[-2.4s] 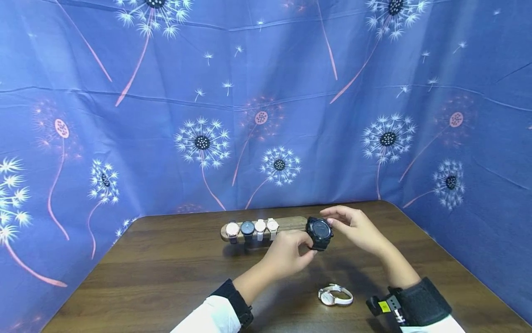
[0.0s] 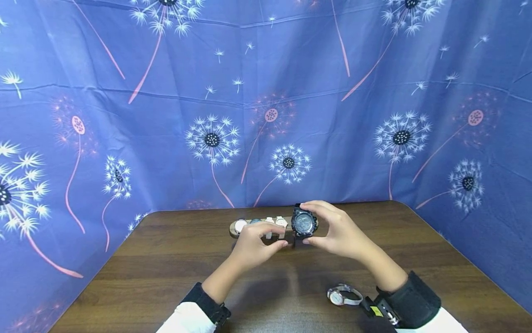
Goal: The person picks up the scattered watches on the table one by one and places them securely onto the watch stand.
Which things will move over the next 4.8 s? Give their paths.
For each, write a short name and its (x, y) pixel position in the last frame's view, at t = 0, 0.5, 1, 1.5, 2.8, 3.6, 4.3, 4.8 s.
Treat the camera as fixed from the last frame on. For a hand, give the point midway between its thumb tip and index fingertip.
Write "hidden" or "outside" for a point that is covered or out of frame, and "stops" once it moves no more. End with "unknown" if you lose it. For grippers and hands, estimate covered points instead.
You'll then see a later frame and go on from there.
black digital sports watch: (304, 224) (317, 222) (329, 224) (333, 219) (314, 221) (304, 222) (297, 222) (297, 222)
left hand: (291, 240) (266, 243) (238, 237) (232, 233) (240, 230) stops
right hand: (308, 226) (322, 226) (335, 227) (337, 222) (319, 224) (308, 225) (301, 227) (301, 227)

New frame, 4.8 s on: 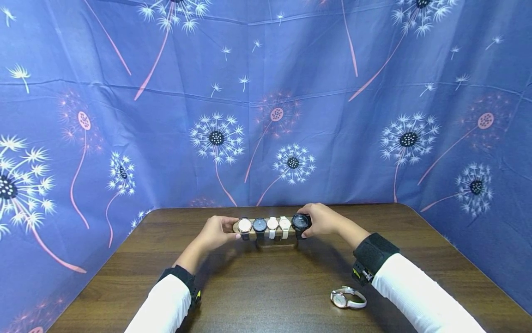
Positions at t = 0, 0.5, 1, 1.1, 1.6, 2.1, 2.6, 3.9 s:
left hand: (244, 230) (244, 231) (242, 230) (240, 230) (235, 241) (242, 254) (260, 273) (334, 291)
right hand: (305, 228) (305, 226) (311, 225) (313, 226) (329, 236) (344, 254) (350, 286) (356, 290)

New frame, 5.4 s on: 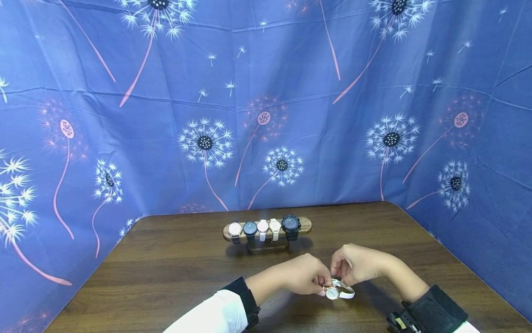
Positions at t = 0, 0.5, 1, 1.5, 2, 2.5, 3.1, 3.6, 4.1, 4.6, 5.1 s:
small white-strap watch with rose gold rim: (333, 292) (318, 283) (296, 274) (291, 255) (286, 239) (281, 236) (281, 238) (280, 234) (280, 239) (278, 238) (274, 239)
left hand: (331, 295) (316, 285) (294, 278) (291, 252) (292, 244) (287, 237) (287, 239) (287, 239) (290, 244) (286, 242) (282, 241)
right hand: (346, 284) (328, 277) (303, 272) (294, 247) (291, 232) (286, 231) (285, 234) (284, 234) (285, 235) (284, 234) (285, 239)

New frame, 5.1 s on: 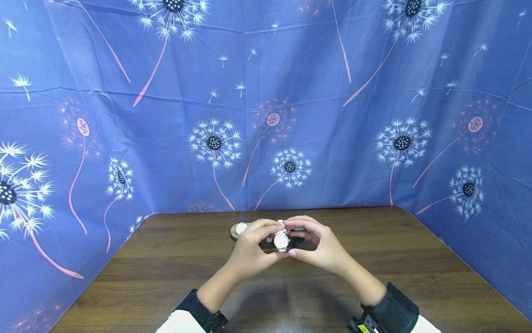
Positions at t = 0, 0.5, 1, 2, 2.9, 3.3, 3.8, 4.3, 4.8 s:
small white-strap watch with rose gold rim: (282, 240) (282, 239) (284, 240) (319, 226) (342, 223) (334, 224) (322, 227) (317, 224) hidden
left hand: (290, 243) (290, 242) (289, 238) (271, 242) (235, 235) (234, 237) (239, 236) (242, 235) unknown
right hand: (293, 240) (289, 245) (289, 244) (324, 230) (347, 226) (339, 227) (327, 230) (322, 227) unknown

